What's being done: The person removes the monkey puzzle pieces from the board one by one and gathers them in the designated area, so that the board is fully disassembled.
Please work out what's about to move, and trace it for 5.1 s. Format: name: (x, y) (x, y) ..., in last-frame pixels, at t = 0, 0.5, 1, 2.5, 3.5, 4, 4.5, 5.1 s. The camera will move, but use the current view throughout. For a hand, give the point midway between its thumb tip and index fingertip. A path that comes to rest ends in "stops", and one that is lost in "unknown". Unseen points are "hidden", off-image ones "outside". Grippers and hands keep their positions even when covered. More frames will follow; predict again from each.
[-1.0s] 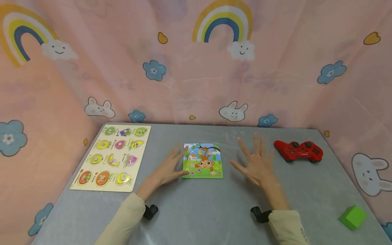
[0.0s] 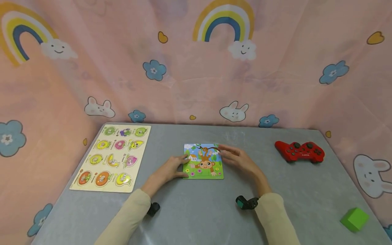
jigsaw piece with sky and leaves: (192, 150) (192, 150) (192, 150) (191, 150) (192, 149) (192, 149) (198, 148) (212, 146)
right hand: (225, 149) (213, 148) (204, 147) (195, 151) (196, 151) (201, 147) (207, 146) (221, 145)

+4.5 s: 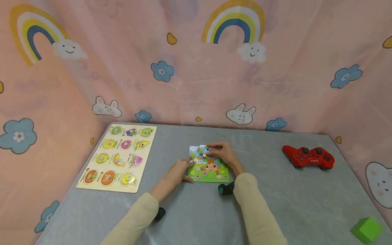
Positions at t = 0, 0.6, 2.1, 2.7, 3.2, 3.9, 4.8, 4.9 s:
jigsaw piece with sky and leaves: (204, 150) (218, 149) (234, 151) stops
right hand: (213, 148) (226, 147) (242, 149) (238, 146) (227, 148) (216, 152) (212, 153) (212, 153)

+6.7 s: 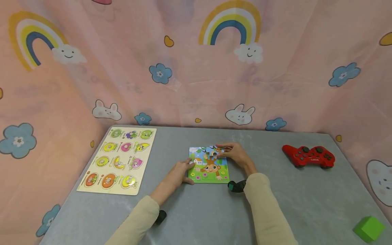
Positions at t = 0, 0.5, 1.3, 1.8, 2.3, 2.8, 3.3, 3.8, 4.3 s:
jigsaw piece with monkey tail and branch: (213, 151) (227, 150) (241, 151) (247, 151) stops
right hand: (222, 150) (233, 149) (248, 150) (255, 150) (255, 150) (255, 150) (259, 146) (249, 145) (234, 151)

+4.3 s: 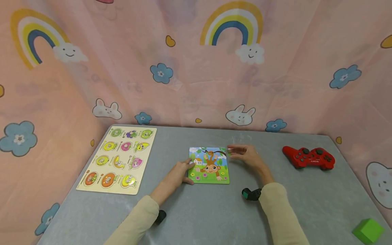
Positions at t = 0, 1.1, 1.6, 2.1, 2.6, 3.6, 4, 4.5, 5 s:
jigsaw piece with curved branch end: (220, 154) (220, 154) (221, 153) (221, 153) (222, 153) (238, 154) (254, 153) (264, 154) (264, 154)
right hand: (234, 151) (224, 156) (223, 156) (223, 154) (227, 151) (245, 151) (260, 150) (269, 151) (269, 151)

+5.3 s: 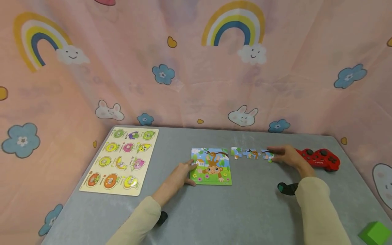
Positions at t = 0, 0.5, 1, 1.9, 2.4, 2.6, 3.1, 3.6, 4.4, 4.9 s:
jigsaw piece with little house: (200, 165) (200, 165) (200, 165) (200, 165) (200, 164) (201, 164) (201, 164) (205, 163) (226, 164) (237, 165)
right hand: (273, 152) (274, 157) (254, 162) (208, 162) (208, 164) (207, 164) (204, 165) (211, 162) (231, 163) (241, 164)

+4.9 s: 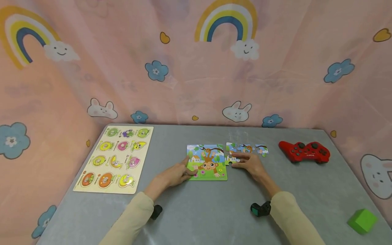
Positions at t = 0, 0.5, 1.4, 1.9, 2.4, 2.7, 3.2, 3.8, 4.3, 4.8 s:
right hand: (236, 159) (239, 159) (240, 158) (239, 154) (229, 155) (220, 155) (215, 157) (214, 159) (213, 160) (214, 157)

